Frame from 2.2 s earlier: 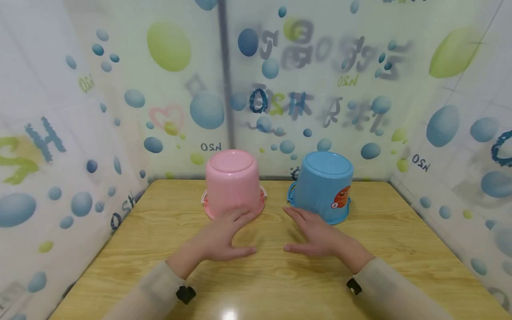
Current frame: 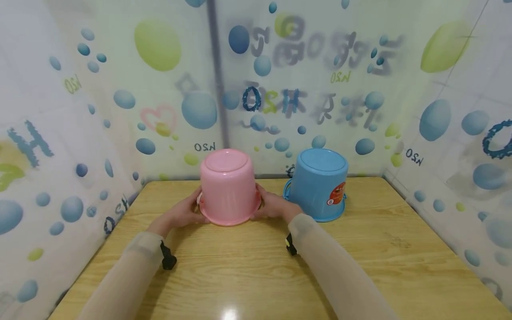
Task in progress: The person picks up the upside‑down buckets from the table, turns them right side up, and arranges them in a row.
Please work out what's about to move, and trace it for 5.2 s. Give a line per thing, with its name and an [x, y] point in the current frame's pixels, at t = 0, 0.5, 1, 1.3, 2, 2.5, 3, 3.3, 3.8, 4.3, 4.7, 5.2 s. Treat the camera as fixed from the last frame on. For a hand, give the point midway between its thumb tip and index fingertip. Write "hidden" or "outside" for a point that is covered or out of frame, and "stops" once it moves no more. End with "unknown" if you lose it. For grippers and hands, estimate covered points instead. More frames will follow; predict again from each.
pink plastic bucket: [228, 187] [227, 187] [226, 185] [225, 184] [229, 179] [228, 172] [228, 164] [231, 170] [227, 175] [227, 174] [227, 172] [228, 178]
left hand: [204, 200] [203, 201] [202, 200] [199, 200] [198, 197] [196, 193] [196, 188] [197, 185] [195, 183] [198, 182] [193, 174] [193, 169]
right hand: [247, 198] [246, 198] [247, 196] [248, 195] [251, 192] [250, 185] [253, 180] [254, 175] [254, 176] [254, 171] [256, 166] [255, 165]

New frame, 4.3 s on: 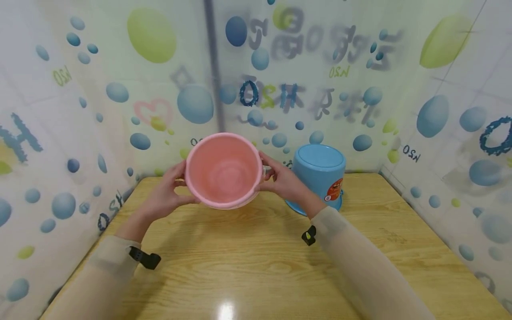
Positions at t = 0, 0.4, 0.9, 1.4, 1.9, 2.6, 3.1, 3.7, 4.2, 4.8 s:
left hand: [194, 179] [189, 171] [189, 165] [188, 163] [187, 161] [181, 159] [190, 153] [253, 179] [283, 194] [285, 193]
right hand: [251, 168] [253, 162] [253, 161] [250, 157] [248, 154] [253, 150] [270, 161] [309, 191] [346, 195] [344, 195]

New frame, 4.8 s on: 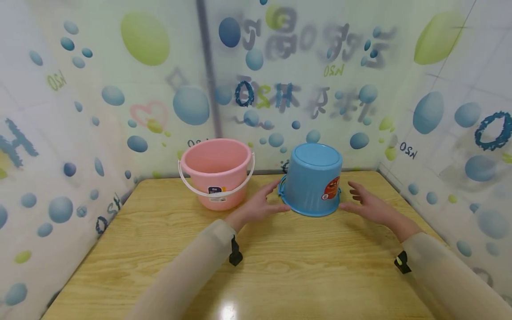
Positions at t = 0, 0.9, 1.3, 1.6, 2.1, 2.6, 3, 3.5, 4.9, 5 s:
blue plastic bucket: [314, 180] [313, 179] [313, 179] [312, 180] [314, 177] [309, 170] [307, 162] [306, 163] [313, 166] [313, 167]
left hand: [282, 193] [286, 195] [286, 195] [285, 195] [284, 190] [282, 184] [279, 174] [278, 165] stops
right hand: [341, 193] [329, 197] [328, 196] [328, 198] [326, 195] [329, 186] [331, 181] [332, 177] [342, 166] [342, 166]

